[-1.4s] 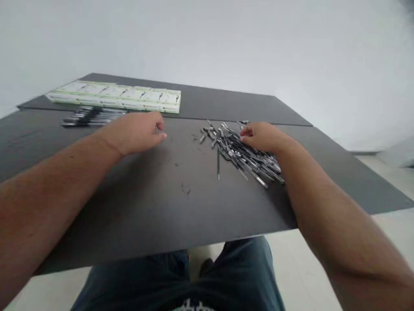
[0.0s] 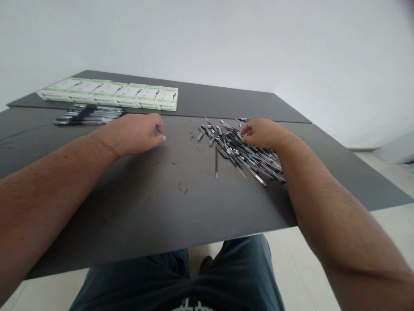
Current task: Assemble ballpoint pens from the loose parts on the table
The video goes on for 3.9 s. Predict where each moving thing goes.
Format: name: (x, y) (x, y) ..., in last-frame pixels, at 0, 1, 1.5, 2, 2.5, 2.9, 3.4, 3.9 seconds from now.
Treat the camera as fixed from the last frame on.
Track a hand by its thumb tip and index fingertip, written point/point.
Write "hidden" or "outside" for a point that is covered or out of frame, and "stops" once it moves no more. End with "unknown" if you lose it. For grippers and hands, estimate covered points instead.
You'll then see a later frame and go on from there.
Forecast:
clear pen barrel with black grip: hidden hidden (258, 109) (250, 107) (240, 109) (237, 115) (226, 120) (224, 122)
thin black ink refill: (217, 161) (217, 161) (217, 161) (217, 161) (217, 161) (204, 154) (181, 160) (183, 156)
left hand: (162, 139)/(160, 131) (166, 142)/(163, 133) (165, 142)/(163, 135) (168, 146)/(168, 140) (210, 193)/(223, 172) (205, 185)/(190, 180) (186, 160)/(185, 156) (172, 156)/(180, 154)
right hand: (245, 141)/(241, 138) (248, 142)/(239, 135) (258, 109)/(249, 107) (249, 111)/(237, 102) (245, 115)/(229, 104) (241, 119)/(227, 110) (231, 124)/(229, 121) (229, 127)/(225, 120)

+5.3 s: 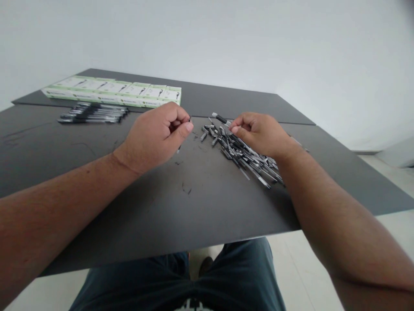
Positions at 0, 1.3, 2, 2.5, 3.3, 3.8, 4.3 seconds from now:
clear pen barrel with black grip: (228, 124) (226, 140) (224, 135) (224, 136) (222, 137) (214, 145) (212, 143)
thin black ink refill: (184, 136) (185, 120) (184, 116) (184, 117) (200, 128) (198, 142) hidden
left hand: (188, 125)/(186, 128) (186, 111)/(182, 115) (189, 111)/(187, 108) (187, 111)/(185, 111) (195, 128)/(195, 127) (200, 149)/(202, 139) (196, 143)/(192, 146)
right hand: (231, 131)/(230, 132) (226, 141)/(218, 137) (230, 137)/(223, 135) (229, 139)/(223, 137) (229, 140)/(222, 140) (222, 149)/(218, 149) (224, 146)/(220, 148)

